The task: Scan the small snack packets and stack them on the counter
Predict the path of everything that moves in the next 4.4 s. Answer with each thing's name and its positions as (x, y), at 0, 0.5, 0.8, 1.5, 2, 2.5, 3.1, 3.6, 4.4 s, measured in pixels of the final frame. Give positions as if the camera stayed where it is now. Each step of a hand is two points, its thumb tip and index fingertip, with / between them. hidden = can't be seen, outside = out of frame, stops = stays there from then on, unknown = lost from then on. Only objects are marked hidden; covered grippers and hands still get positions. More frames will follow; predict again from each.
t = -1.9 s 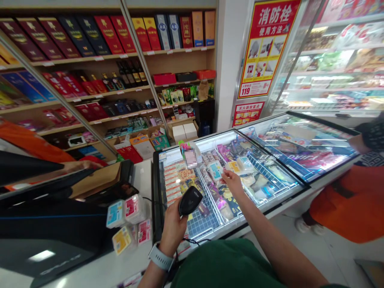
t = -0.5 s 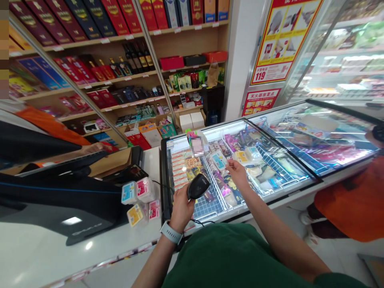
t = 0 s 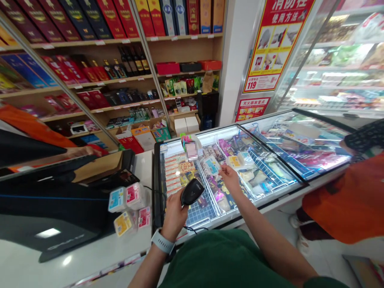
clear snack box with blue label: (212, 166) (212, 167) (212, 166) (213, 166) (212, 166) (212, 166) (212, 166) (209, 167) (198, 173)
right hand: (218, 170)/(218, 168) (218, 170)/(218, 168) (218, 170)/(218, 168) (220, 170)/(220, 168) (219, 170)/(219, 168) (219, 170)/(219, 168) (219, 170)/(219, 168) (215, 172)/(215, 170) (203, 176)/(206, 176)

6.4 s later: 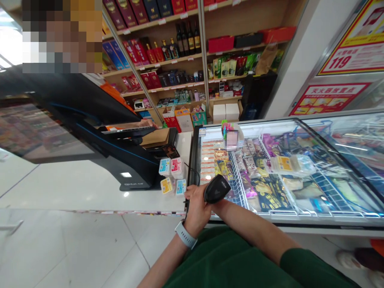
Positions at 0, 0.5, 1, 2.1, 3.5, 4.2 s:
black barcode scanner: (216, 190) (222, 189) (230, 188) (233, 184) stops
left hand: (209, 201)/(214, 185) (215, 197)/(219, 184) (222, 196)/(227, 182) (227, 192)/(231, 178) stops

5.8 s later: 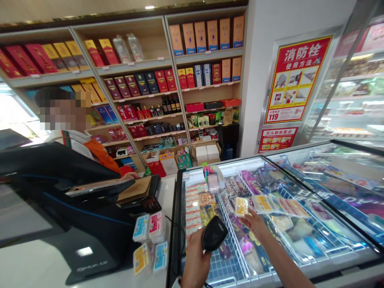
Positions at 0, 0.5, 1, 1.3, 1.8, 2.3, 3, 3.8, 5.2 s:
left hand: (206, 250)/(208, 227) (206, 250)/(210, 228) (208, 247)/(211, 227) (208, 246)/(211, 227) (208, 246)/(212, 227) (207, 245)/(210, 226) (207, 246)/(212, 226) (207, 245)/(211, 226) (208, 242)/(211, 224)

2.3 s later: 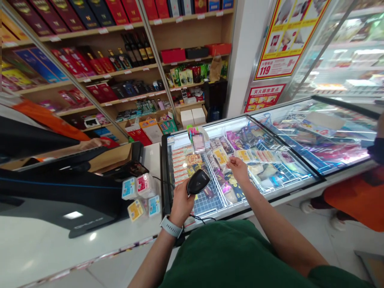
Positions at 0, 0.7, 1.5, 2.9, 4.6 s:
left hand: (191, 193)/(194, 178) (192, 194)/(196, 178) (191, 193)/(194, 178) (192, 191)/(195, 177) (187, 201)/(189, 184)

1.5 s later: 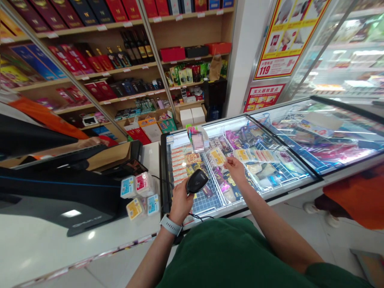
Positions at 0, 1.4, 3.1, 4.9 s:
clear snack box with yellow label: (218, 156) (217, 155) hidden (151, 204)
left hand: (190, 192)/(193, 178) (191, 190)/(194, 176) (186, 200)/(188, 183) (190, 194)/(191, 180)

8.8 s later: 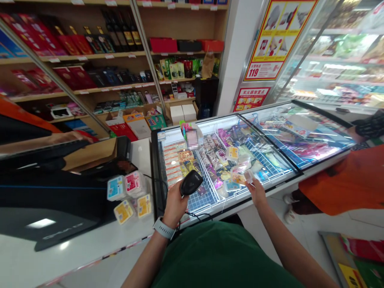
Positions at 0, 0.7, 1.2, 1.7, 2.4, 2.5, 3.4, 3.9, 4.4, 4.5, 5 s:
black barcode scanner: (191, 184) (189, 185) (189, 185) (191, 182) (197, 165) (201, 170) (201, 175) stops
clear snack box with purple label: (245, 178) (236, 174) (231, 169) (222, 168) (223, 154) (222, 154) stops
left hand: (186, 194)/(189, 180) (184, 195)/(186, 181) (186, 194)/(188, 181) (186, 192)/(188, 178) (192, 175)/(195, 161) (195, 181)/(199, 166) (194, 186)/(198, 172) stops
right hand: (253, 178)/(252, 179) (247, 171)/(236, 174) (229, 177)/(230, 176) (227, 172)/(229, 170) (229, 161)/(230, 159) stops

